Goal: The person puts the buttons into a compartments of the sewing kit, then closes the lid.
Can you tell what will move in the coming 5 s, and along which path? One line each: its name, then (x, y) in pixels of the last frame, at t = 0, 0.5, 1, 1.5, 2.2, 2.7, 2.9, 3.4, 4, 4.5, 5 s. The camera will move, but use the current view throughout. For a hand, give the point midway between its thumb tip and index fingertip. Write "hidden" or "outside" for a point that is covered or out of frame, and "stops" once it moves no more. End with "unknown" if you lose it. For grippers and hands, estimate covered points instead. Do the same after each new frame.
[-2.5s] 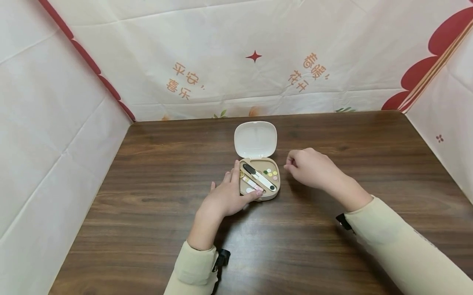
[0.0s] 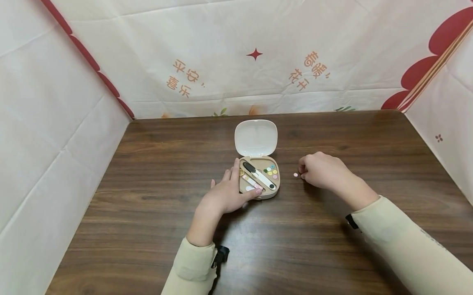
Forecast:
yellow button: (302, 175) (302, 177) (299, 176) (293, 175) (269, 167) (260, 168) stops
right hand: (311, 176) (310, 178) (307, 176) (303, 175) (278, 168) (271, 167) (270, 168) (275, 164) (301, 172) (306, 176) (309, 172)

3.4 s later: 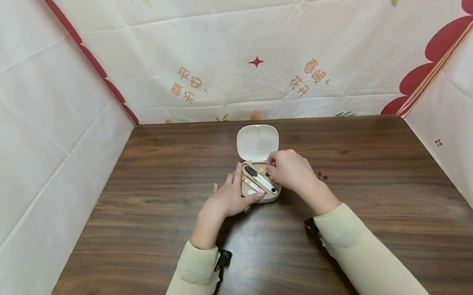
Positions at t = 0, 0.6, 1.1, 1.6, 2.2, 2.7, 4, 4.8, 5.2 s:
pale pink button: (297, 179) (297, 179) (297, 179) (298, 179) (298, 180) (293, 173) (266, 170) stops
right hand: (276, 167) (302, 175) (307, 179) (310, 175) (309, 177) (304, 170) (277, 170) (289, 164) (309, 169)

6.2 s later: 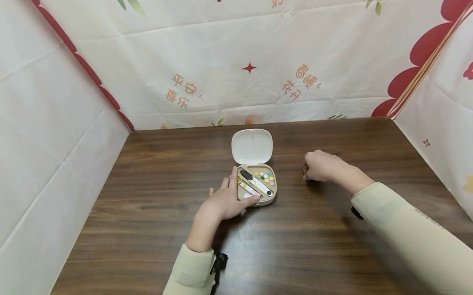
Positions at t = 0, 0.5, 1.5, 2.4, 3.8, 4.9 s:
black button: (305, 178) (296, 176) (276, 169) (266, 171) stops
right hand: (313, 178) (307, 177) (287, 170) (275, 170) (310, 178) (321, 182)

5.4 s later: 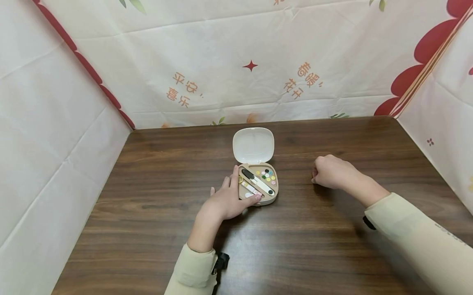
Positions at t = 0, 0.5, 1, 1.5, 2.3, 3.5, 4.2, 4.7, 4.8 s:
dark blue button: (313, 181) (312, 181) (304, 178) (286, 173) (262, 169) stops
right hand: (322, 181) (323, 181) (315, 177) (296, 172) (272, 170) (306, 166) (323, 175) (321, 178) (318, 179)

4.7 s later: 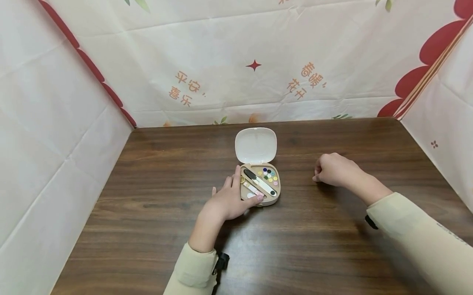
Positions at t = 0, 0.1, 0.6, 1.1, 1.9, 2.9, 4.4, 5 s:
red button: (314, 179) (311, 179) (304, 180) (290, 170) (260, 168) stops
purple button: (323, 180) (323, 180) (323, 180) (323, 180) (323, 180) (323, 180) (323, 180) (312, 175)
right hand: (323, 180) (320, 180) (313, 180) (299, 171) (269, 169) (278, 168) (329, 180) (328, 175)

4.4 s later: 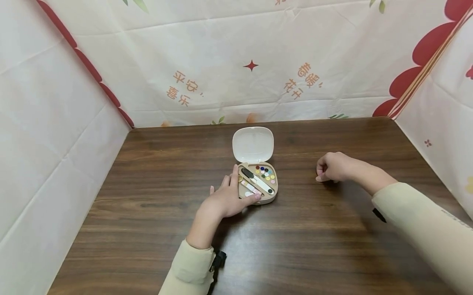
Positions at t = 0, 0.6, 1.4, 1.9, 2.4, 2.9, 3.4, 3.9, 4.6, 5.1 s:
purple button: (319, 178) (309, 173) (313, 174) (318, 175) (318, 176) (321, 176) (283, 169) (253, 167) stops
right hand: (326, 178) (325, 174) (324, 170) (327, 174) (327, 174) (328, 177) (293, 170) (264, 169) (274, 161) (278, 173)

